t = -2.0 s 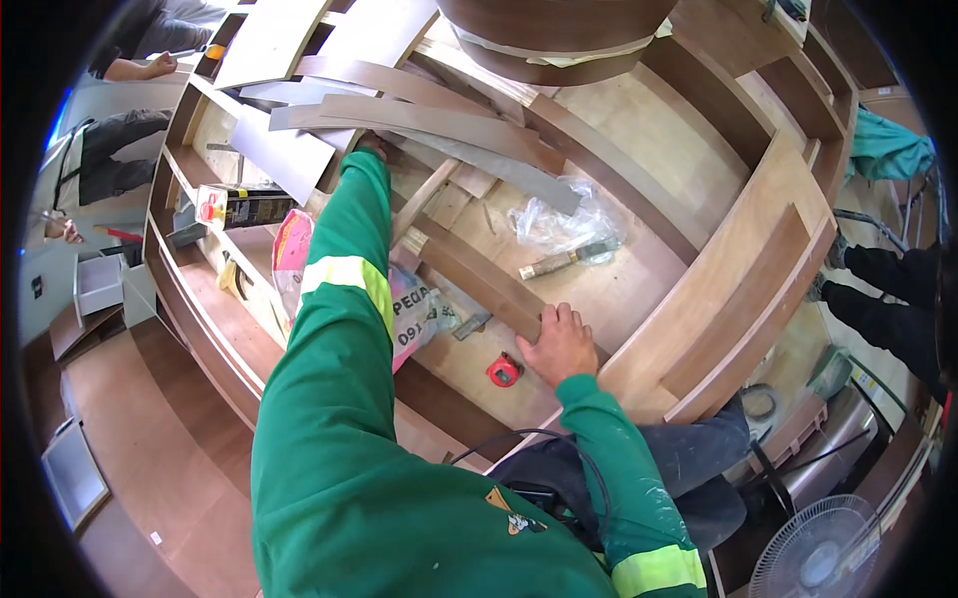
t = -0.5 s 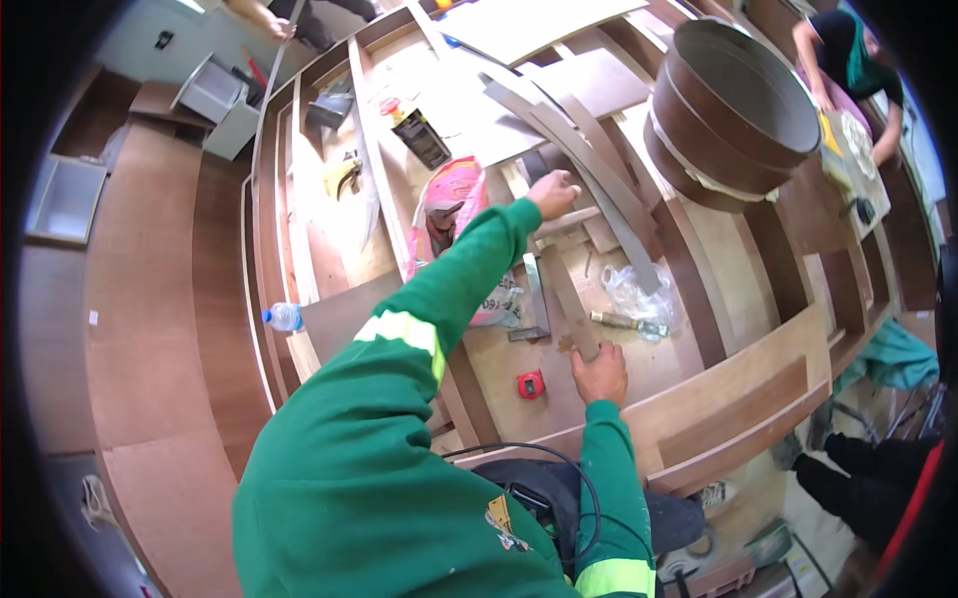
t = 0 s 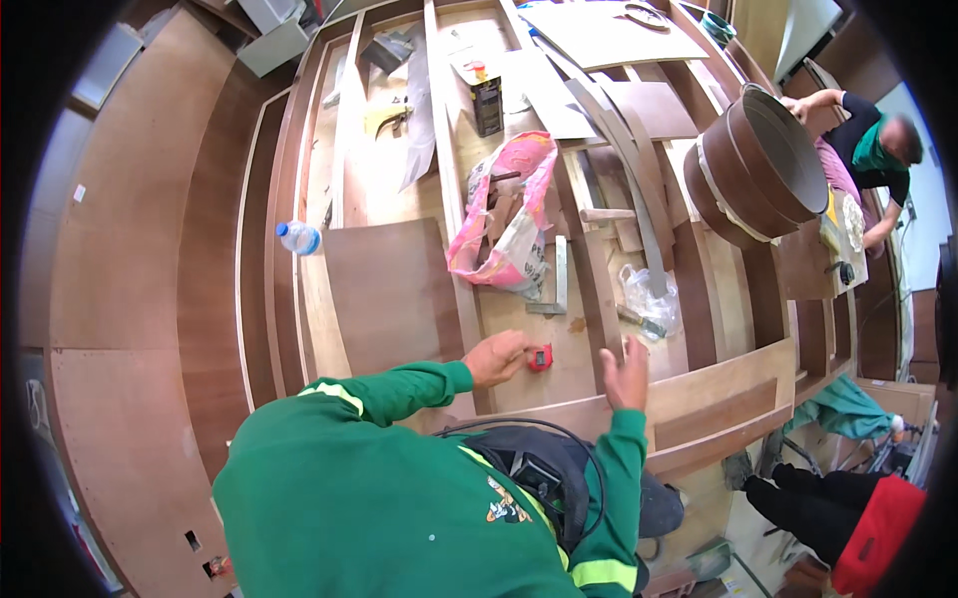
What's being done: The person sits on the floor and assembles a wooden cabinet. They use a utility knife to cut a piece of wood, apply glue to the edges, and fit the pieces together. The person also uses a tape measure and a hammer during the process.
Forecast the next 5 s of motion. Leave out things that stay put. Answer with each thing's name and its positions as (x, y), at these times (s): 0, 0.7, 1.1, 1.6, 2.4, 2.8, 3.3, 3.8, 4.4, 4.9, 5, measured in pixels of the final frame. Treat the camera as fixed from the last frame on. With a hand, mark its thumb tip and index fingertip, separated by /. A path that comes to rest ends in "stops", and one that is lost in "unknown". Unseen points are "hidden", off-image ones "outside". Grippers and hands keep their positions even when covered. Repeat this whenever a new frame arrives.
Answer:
left hand: (530, 355)/(539, 342) (533, 399)/(541, 381) (529, 384)/(542, 370) (609, 403)/(625, 391) (595, 428)/(611, 417) (595, 428)/(612, 418) (589, 420)/(608, 410) (586, 416)/(605, 406) (586, 415)/(606, 406) (633, 425)/(654, 410) (653, 437)/(679, 422)
right hand: (614, 355)/(636, 342) (691, 501)/(679, 506) (682, 516)/(677, 504) (676, 524)/(670, 515) stops

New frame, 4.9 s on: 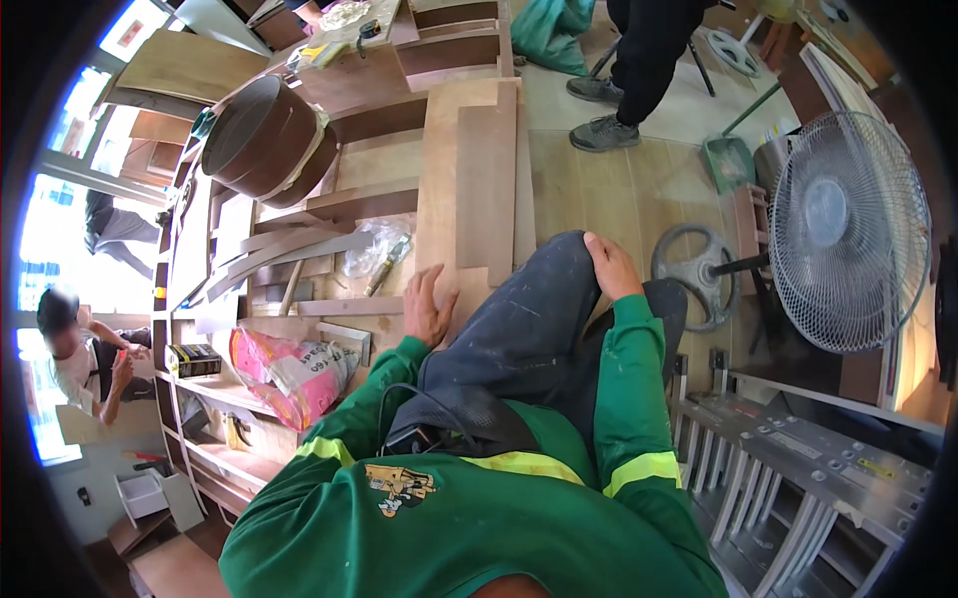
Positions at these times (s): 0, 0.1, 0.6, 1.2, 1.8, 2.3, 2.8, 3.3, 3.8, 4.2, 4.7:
left hand: (457, 292)/(444, 268) (472, 271)/(458, 241) (466, 232)/(444, 210) (456, 202)/(446, 211) (457, 184)/(446, 195) (442, 176)/(423, 174) (461, 202)/(455, 189) (463, 209)/(456, 195) (458, 210)/(454, 196) (450, 300)/(444, 280) (419, 324)/(405, 306)
right hand: (592, 235)/(592, 241) (595, 237)/(595, 242) (599, 237)/(608, 230) (594, 237)/(604, 230) (591, 235)/(602, 228) (576, 232)/(587, 220) (626, 354)/(662, 329) (626, 335)/(661, 309) (653, 348)/(654, 317) (578, 259)/(573, 244) (505, 194)/(561, 171)

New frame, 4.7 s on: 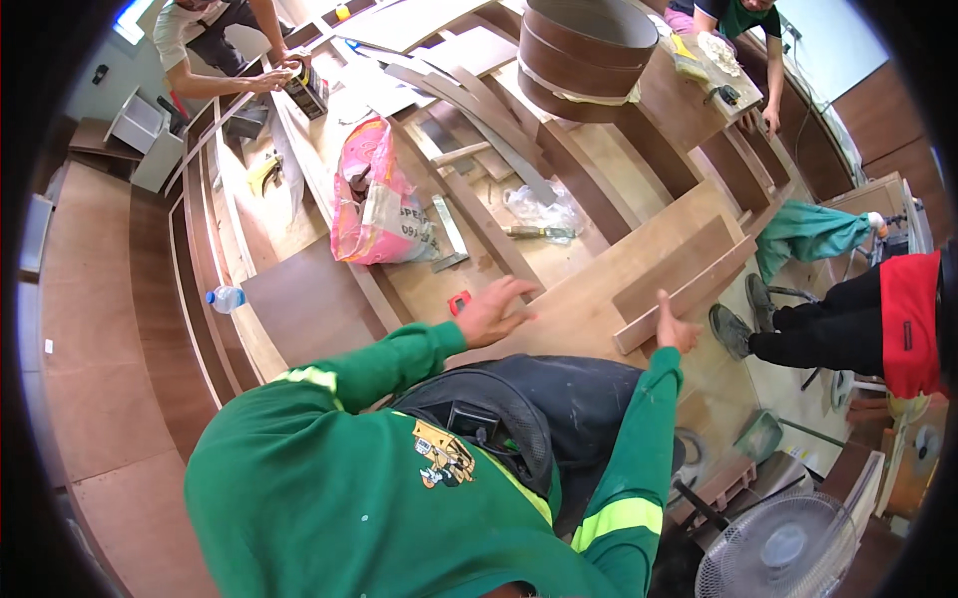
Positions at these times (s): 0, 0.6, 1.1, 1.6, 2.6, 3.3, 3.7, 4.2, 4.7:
long narrow wooden strip: (689, 296) (698, 304) (689, 284) (670, 275) (666, 277) (666, 277) (683, 270) (690, 285) (693, 284)
narrow brown laminate sheet: (671, 272) (684, 275) (554, 199) (536, 196) (527, 204) stops
large square brown laminate sheet: (307, 306) (307, 306) (307, 306) (307, 306) (320, 325) (267, 191) (537, 203) (600, 229) (615, 248)
left hand: (531, 313)/(537, 289) (659, 296)/(644, 274) (520, 195)/(506, 175) (474, 199)/(469, 173) (257, 276)/(241, 280) (170, 84)/(167, 86) (477, 46)/(470, 51) (575, 88)/(570, 91) (600, 112)/(601, 118)
right hand: (660, 301)/(699, 332) (662, 327)/(679, 336) (652, 300)/(671, 314) (636, 300)/(664, 310) (676, 304)/(667, 314) (645, 305)/(663, 317) (609, 314)/(646, 318) (632, 338)/(659, 338) (635, 336)/(657, 340)

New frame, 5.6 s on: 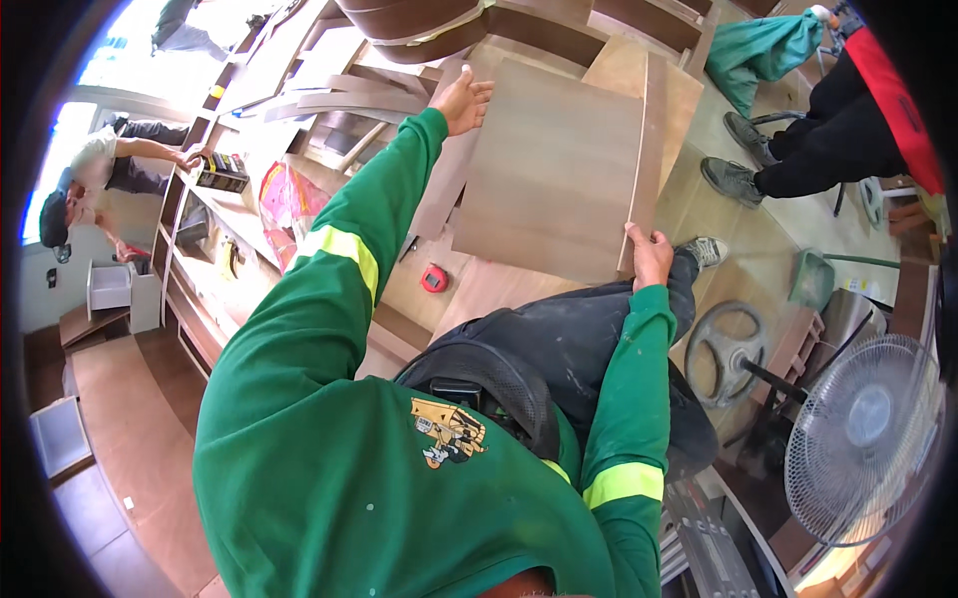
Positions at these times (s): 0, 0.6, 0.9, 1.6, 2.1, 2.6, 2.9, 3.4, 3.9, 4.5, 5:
long narrow wooden strip: (648, 161) (645, 162) (649, 157) (656, 143) (661, 148) (656, 145) (650, 144) (657, 139) (648, 141) stops
large square brown laminate sheet: (551, 169) (547, 174) (552, 170) (552, 167) (542, 171) (532, 178) (532, 178) (409, 174) (193, 314) (219, 315) (219, 315)
medium rectangular brown laminate sheet: (382, 360) (382, 360) (382, 360) (382, 360) (382, 360) (382, 360) (382, 360) (382, 360) (382, 360) (382, 360) (304, 363)
left hand: (469, 65)/(494, 86) (473, 102)/(489, 119) (483, 188)/(476, 179) (500, 237)/(490, 226) (516, 220)/(510, 207) (354, 307)/(359, 302) (460, 248)/(444, 228) (367, 233)/(372, 222) (197, 368)/(203, 372) (257, 348)/(242, 357) (333, 348)/(319, 373)
right hand: (630, 225)/(639, 229) (627, 222)/(638, 226) (631, 219)/(647, 223) (637, 206)/(657, 217) (649, 199)/(666, 216) (649, 194)/(665, 211) (636, 191)/(651, 208) (638, 188)/(652, 204) (632, 185)/(643, 199) (633, 189)/(643, 203) (626, 186)/(641, 201)

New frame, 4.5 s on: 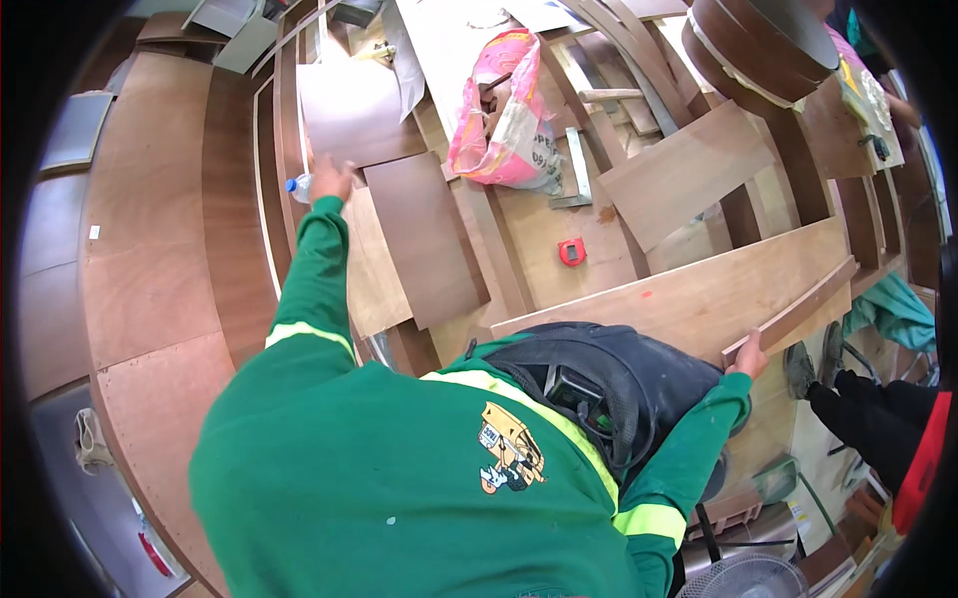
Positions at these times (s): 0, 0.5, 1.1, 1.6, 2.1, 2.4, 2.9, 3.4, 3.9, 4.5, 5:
medium rectangular brown laminate sheet: (427, 239) (442, 238) (449, 237) (434, 236) (564, 118) (745, 243) (761, 296) (758, 377) (772, 412) (749, 470) (747, 477)
left hand: (357, 164)/(333, 159) (423, 216)/(389, 226) (410, 179)/(378, 165) (405, 196)/(396, 194) (462, 15)/(465, 11) (748, 139)/(744, 138) (767, 183)/(760, 181) (786, 275)/(775, 267) (807, 331)/(808, 320) (788, 429)/(797, 411) (779, 446)/(787, 432)
right hand: (758, 329)/(751, 341) (756, 322)/(750, 338) (756, 328)/(755, 354) (744, 328)/(765, 355) (752, 319)/(765, 347) (755, 357)/(762, 361) (730, 388)/(739, 382) (695, 453)/(717, 440) (695, 477)/(713, 475) (758, 492)/(773, 501) (819, 513)/(827, 527)

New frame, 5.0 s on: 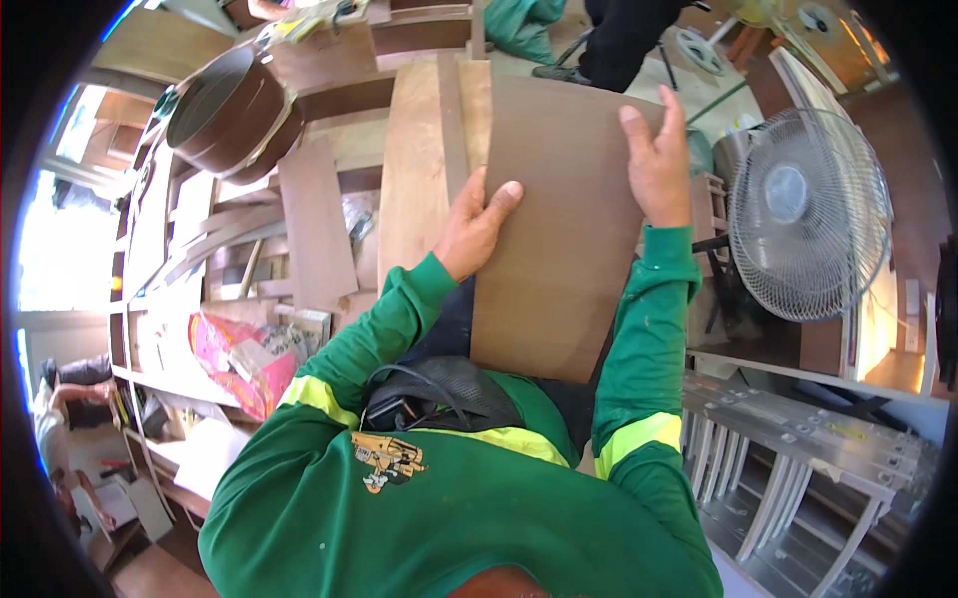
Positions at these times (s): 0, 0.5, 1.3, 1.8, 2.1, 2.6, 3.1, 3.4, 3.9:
long narrow wooden strip: (452, 127) (452, 127) (444, 143) (446, 142) (439, 131) (275, 237) (284, 337) (286, 338) (280, 344)
medium rectangular brown laminate sheet: (558, 227) (556, 232) (426, 201) (423, 203) (425, 196) (407, 206) stops
left hand: (519, 187)/(524, 170) (507, 230)/(512, 216) (393, 189)/(369, 181) (402, 210)/(373, 189) (404, 194)/(373, 179) (320, 245)/(305, 250) (320, 395)/(291, 389) (322, 387)/(290, 379) (329, 256)/(294, 245)
right hand: (630, 113)/(668, 94) (628, 158)/(641, 141) (475, 214)/(508, 183) (468, 197)/(496, 186) (481, 184)/(484, 184) (394, 338)/(379, 292) (406, 283)/(410, 250) (459, 235)/(467, 208) (511, 205)/(522, 195)

